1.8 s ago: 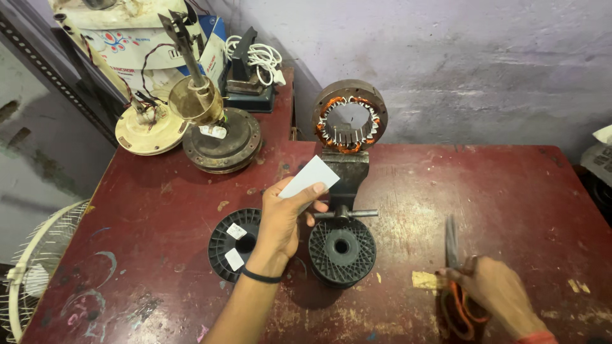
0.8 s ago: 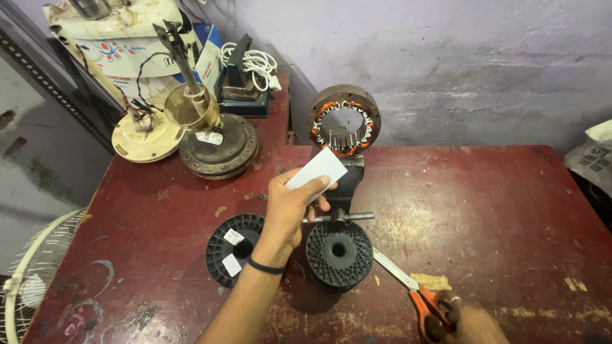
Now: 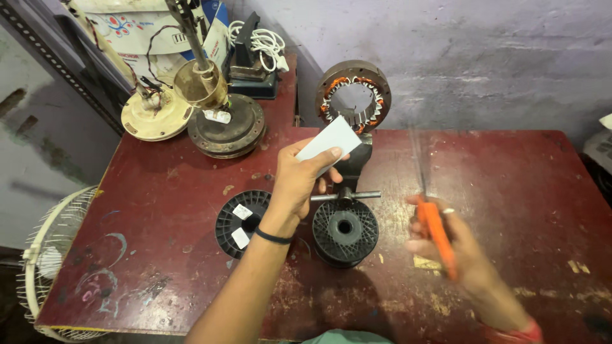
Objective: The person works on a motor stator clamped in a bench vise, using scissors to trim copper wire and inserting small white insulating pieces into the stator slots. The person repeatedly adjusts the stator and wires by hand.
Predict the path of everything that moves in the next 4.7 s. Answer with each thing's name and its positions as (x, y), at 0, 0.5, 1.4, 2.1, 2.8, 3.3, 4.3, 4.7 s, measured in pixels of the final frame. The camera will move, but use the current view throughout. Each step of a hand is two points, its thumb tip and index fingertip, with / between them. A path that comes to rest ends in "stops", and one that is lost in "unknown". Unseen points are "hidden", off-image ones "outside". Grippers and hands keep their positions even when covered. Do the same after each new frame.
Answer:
orange-handled scissors: (427, 203) (376, 203) (367, 206) (365, 208) (365, 210) (364, 213) (364, 211) (368, 214)
white insulating paper sheet: (330, 142) (327, 154) (330, 163) (330, 162) (329, 163) (329, 164) (335, 171) (339, 173)
left hand: (337, 151)/(340, 147) (338, 165)/(339, 162) (342, 173)/(345, 169) (341, 172)/(340, 174) (340, 173)/(340, 174) (339, 174)/(339, 174) (346, 181)/(346, 180) (348, 184)/(349, 183)
right hand: (414, 247)/(414, 206) (359, 241)/(368, 201) (354, 237)/(356, 219) (352, 239)/(355, 226) (351, 242)/(356, 231) (350, 244)/(357, 235) (351, 241)/(356, 231) (352, 245)/(359, 236)

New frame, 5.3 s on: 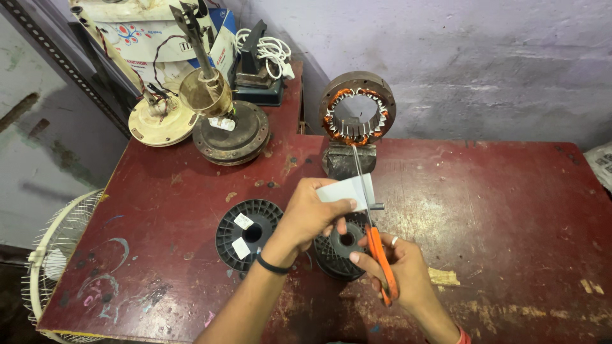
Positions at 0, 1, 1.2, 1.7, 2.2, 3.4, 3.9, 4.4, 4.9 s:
orange-handled scissors: (371, 226) (401, 180) (396, 173) (400, 184) (407, 208) (380, 218) (376, 223) (370, 225) (369, 231)
white insulating paper sheet: (342, 194) (264, 174) (270, 194) (261, 197) stops
small white insulating strip: (368, 189) (384, 202) hidden hidden hidden (354, 179) (355, 176) (353, 179) (352, 184)
left hand: (353, 202)/(354, 202) (270, 176)/(265, 168) (278, 188)/(267, 172) (358, 216)/(353, 206) (391, 237)/(380, 223) (351, 181)/(347, 179) (356, 179)/(359, 177) (353, 182)/(353, 188) (352, 186)/(351, 192)
right hand: (354, 258)/(360, 247) (390, 201)/(410, 184) (390, 196)/(405, 178) (398, 203)/(412, 183) (416, 232)/(431, 208) (362, 252)/(372, 222) (360, 255)/(366, 237) (357, 259)/(362, 242) (354, 264)/(361, 250)

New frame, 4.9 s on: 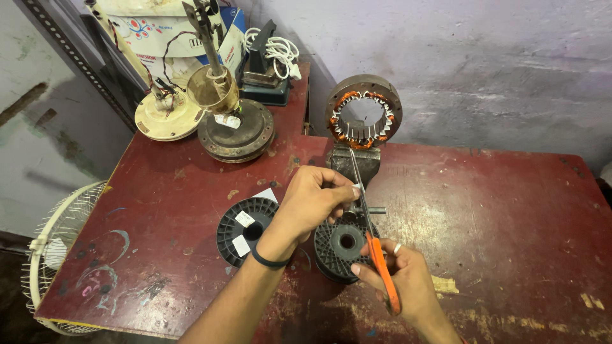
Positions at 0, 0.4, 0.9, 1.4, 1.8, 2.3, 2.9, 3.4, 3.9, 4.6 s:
orange-handled scissors: (372, 236) (369, 237) (446, 227) (436, 224) stops
small white insulating strip: (357, 188) (356, 191) (336, 191) (364, 204) (377, 200) (374, 199) (372, 203) (372, 206) (378, 193) (379, 185)
left hand: (357, 191)/(356, 196) (356, 193)/(354, 198) (332, 188)/(338, 175) (357, 202)/(356, 185) (372, 209)/(373, 180) (373, 204)/(376, 187) (369, 208)/(371, 198) (364, 210)/(366, 205) (370, 194)/(376, 200) (371, 191)/(377, 195)
right hand: (355, 268)/(362, 254) (354, 266)/(362, 255) (446, 249)/(460, 236) (407, 232)/(412, 208) (381, 212)/(381, 191) (381, 207)/(379, 189) (376, 209)/(378, 199) (374, 209)/(377, 203) (381, 201)/(378, 190) (377, 188)/(375, 178)

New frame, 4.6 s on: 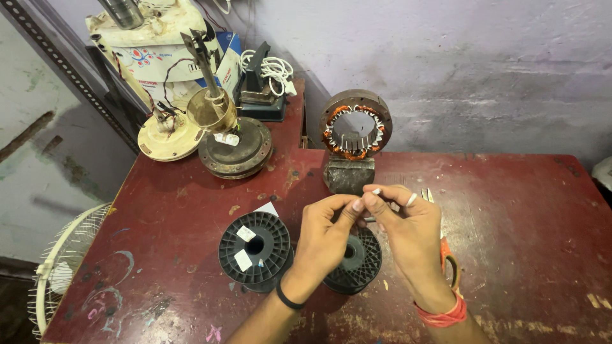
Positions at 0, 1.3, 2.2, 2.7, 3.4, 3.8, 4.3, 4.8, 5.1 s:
small white insulating strip: (370, 195) (367, 216) (358, 197) (356, 203) (364, 172) (358, 150) (349, 147) stops
left hand: (361, 201)/(368, 205) (370, 218)/(361, 232) (358, 202)/(359, 215) (360, 215)/(358, 223) (354, 172)/(352, 170) (287, 91)/(295, 96) (317, 133)/(338, 119) stops
right hand: (368, 199)/(366, 188) (382, 209)/(373, 212) (363, 190)/(358, 198) (372, 193)/(361, 195) (362, 179)/(360, 165) (359, 152)/(364, 149) (350, 149)/(355, 149) stops

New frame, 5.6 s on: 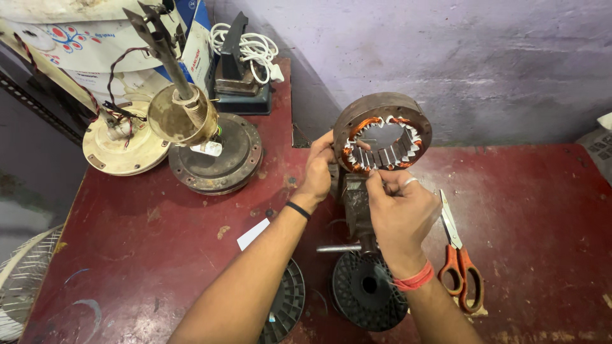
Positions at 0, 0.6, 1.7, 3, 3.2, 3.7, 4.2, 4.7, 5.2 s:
small white insulating strip: (370, 171) (373, 168) (377, 169) (376, 170) (378, 173) (440, 227) (460, 278) (419, 295) (399, 258)
left hand: (334, 156)/(359, 136) (334, 156)/(362, 144) (335, 152)/(349, 157) (334, 158)/(346, 158) (336, 157)/(351, 157) (326, 143)/(351, 134) (342, 223)/(353, 217) (431, 295)/(428, 296) (407, 263)/(407, 249)
right hand: (374, 172)/(379, 171) (372, 174)/(379, 174) (382, 172)/(384, 172) (378, 172)/(383, 176) (383, 178)/(385, 180) (456, 244)/(454, 240) (481, 291)/(481, 281) (451, 308)/(448, 299) (474, 298)/(483, 279)

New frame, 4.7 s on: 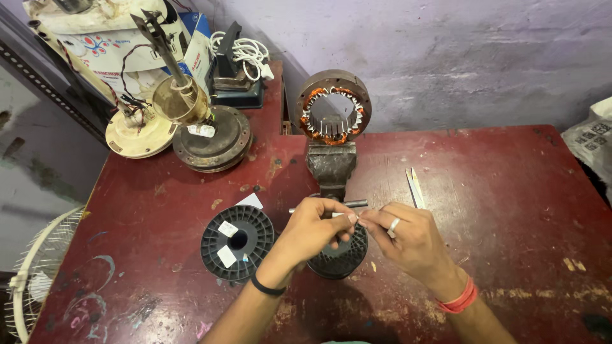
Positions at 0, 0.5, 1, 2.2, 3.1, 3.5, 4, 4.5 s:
orange-handled scissors: (424, 214) (424, 214) (419, 214) (380, 219) (378, 230) (388, 224) (420, 220) (412, 236)
small white insulating strip: (344, 216) (322, 180) (331, 169) (359, 194) (358, 194) (353, 187) (331, 172) (346, 184)
left hand: (354, 216)/(356, 221) (325, 181)/(330, 175) (327, 174)/(333, 174) (354, 196)/(358, 200) (354, 193)/(355, 195) (350, 188)/(354, 187) (327, 176)/(332, 165) (339, 184)/(343, 175)
right hand: (366, 222)/(363, 215) (424, 250)/(435, 234) (413, 237)/(437, 221) (364, 260)/(378, 213) (361, 261)/(372, 227) (374, 253)/(387, 227) (428, 242)/(432, 231) (359, 200)/(356, 180)

